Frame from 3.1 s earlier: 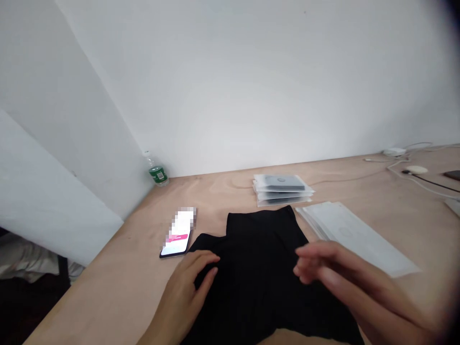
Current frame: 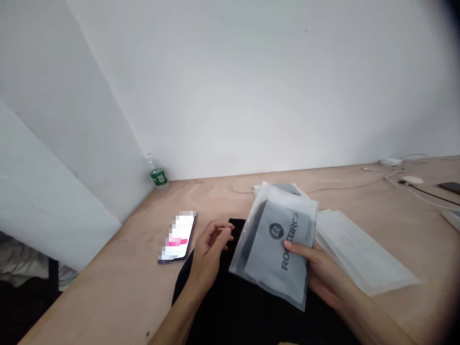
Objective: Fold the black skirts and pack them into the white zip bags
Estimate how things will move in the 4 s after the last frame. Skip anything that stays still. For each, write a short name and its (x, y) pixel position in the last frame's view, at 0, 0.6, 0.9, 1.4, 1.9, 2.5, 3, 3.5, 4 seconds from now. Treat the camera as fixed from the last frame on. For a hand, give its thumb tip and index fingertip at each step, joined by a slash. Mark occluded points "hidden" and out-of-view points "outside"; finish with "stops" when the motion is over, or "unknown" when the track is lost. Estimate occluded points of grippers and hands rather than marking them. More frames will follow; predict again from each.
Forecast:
frosted white zip bag: (277, 244) (271, 260) (311, 245) (360, 247) stops
black skirt: (275, 248) (266, 264) (234, 251) (253, 250) (264, 257) (281, 276) (271, 282) (263, 287) (273, 279)
left hand: (234, 231)/(238, 233) (261, 255)/(253, 236) (232, 230)/(229, 224) (247, 240)/(244, 231) (229, 263)/(231, 244) (258, 271)/(244, 258) (254, 307)/(254, 273) unknown
right hand: (286, 241)/(280, 228) (278, 241)/(267, 245) (320, 219)/(316, 234) (310, 235)/(307, 240) (280, 278)/(271, 245) (280, 274)/(278, 242) (307, 266)/(304, 237) (324, 264)/(309, 236) (325, 256)/(301, 247)

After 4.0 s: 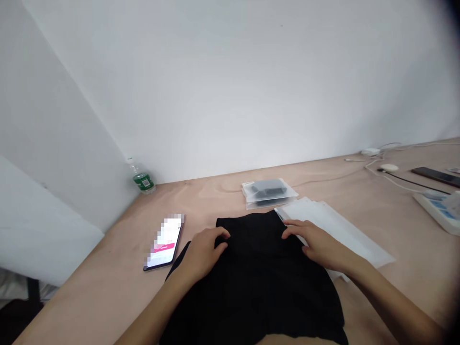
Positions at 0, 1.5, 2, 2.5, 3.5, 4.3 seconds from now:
black skirt: (255, 276) (256, 278) (255, 278) (251, 286) (252, 287) (251, 282)
left hand: (225, 245)/(231, 239) (239, 249)/(231, 226) (238, 248)/(232, 229) (203, 273)/(206, 257) (174, 339)/(176, 309) (230, 312)/(213, 270)
right hand: (308, 247)/(285, 241) (261, 242)/(265, 219) (262, 241)/(264, 220) (303, 284)/(290, 253) (338, 298)/(324, 302) (274, 297)/(277, 255)

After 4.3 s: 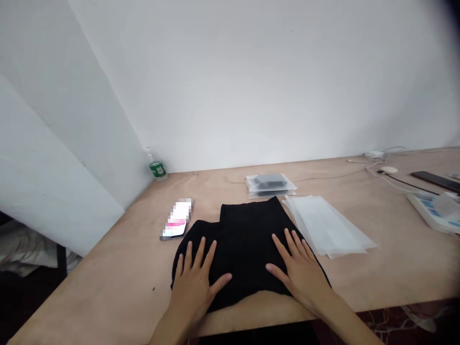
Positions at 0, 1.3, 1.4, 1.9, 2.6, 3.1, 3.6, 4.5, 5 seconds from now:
frosted white zip bag: (270, 182) (270, 182) (270, 182) (269, 182) (259, 249) (264, 265) (242, 234) (260, 241) (277, 236)
black skirt: (270, 180) (270, 180) (270, 180) (269, 180) (256, 252) (261, 270) (239, 238) (260, 246) (238, 234)
left hand: (230, 269)/(217, 239) (232, 213)/(229, 203) (231, 212)/(229, 203) (273, 238)/(270, 215) (230, 194)/(233, 195) (247, 213)/(240, 222) (209, 203)/(207, 212) (231, 226)/(232, 226) (237, 229)/(235, 235)
right hand: (266, 261)/(272, 232) (265, 210)/(271, 198) (268, 210)/(270, 197) (267, 188)/(263, 191) (270, 224)/(270, 229) (247, 211)/(255, 223) (286, 209)/(278, 220) (276, 223)/(269, 221) (299, 211)/(287, 220)

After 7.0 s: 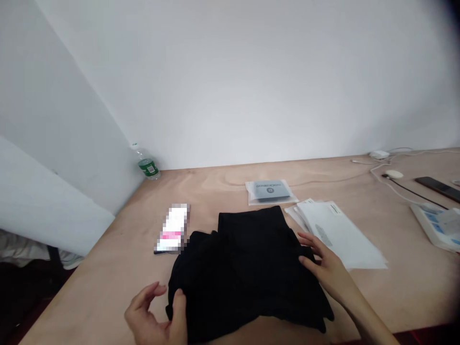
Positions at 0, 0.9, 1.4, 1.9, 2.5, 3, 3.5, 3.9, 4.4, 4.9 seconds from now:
black skirt: (246, 273) (252, 267) (252, 266) (252, 270) (246, 269) stops
left hand: (182, 284)/(163, 276) (225, 219)/(221, 214) (223, 222)/(221, 216) (192, 295)/(203, 291) (180, 323)/(196, 325) (223, 291)/(211, 257) (254, 238)/(248, 219) (240, 231)/(231, 216) stops
right hand: (300, 252)/(297, 232) (288, 211)/(285, 212) (286, 219)/(287, 218) (322, 275)/(321, 283) (297, 298)/(281, 267) (266, 274)/(271, 245) (256, 226)/(262, 209) (264, 222)/(274, 208) (259, 210)/(264, 200) (265, 193)/(261, 192)

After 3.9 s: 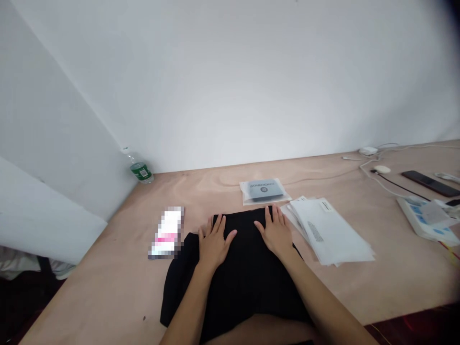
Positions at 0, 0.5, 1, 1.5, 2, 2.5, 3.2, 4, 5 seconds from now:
frosted white zip bag: (264, 191) (264, 191) (264, 189) (256, 265) (272, 294) (260, 296) (255, 237) (263, 268) (338, 232)
black skirt: (265, 190) (265, 190) (264, 187) (257, 265) (272, 295) (260, 296) (257, 240) (261, 269) (246, 254)
left hand: (234, 232)/(226, 217) (235, 232)/(226, 217) (234, 232)/(228, 218) (213, 219)/(221, 221) (242, 243)/(237, 259) (231, 238)/(226, 254) (216, 250)/(222, 249) (246, 272)/(245, 277) (217, 268)/(244, 257)
right hand: (258, 221)/(267, 207) (253, 210)/(258, 200) (258, 193)/(254, 192) (281, 229)/(293, 247) (256, 236)/(255, 243) (253, 247)/(259, 260) (282, 239)/(272, 226) (289, 241)/(274, 242) (296, 236)/(290, 224)

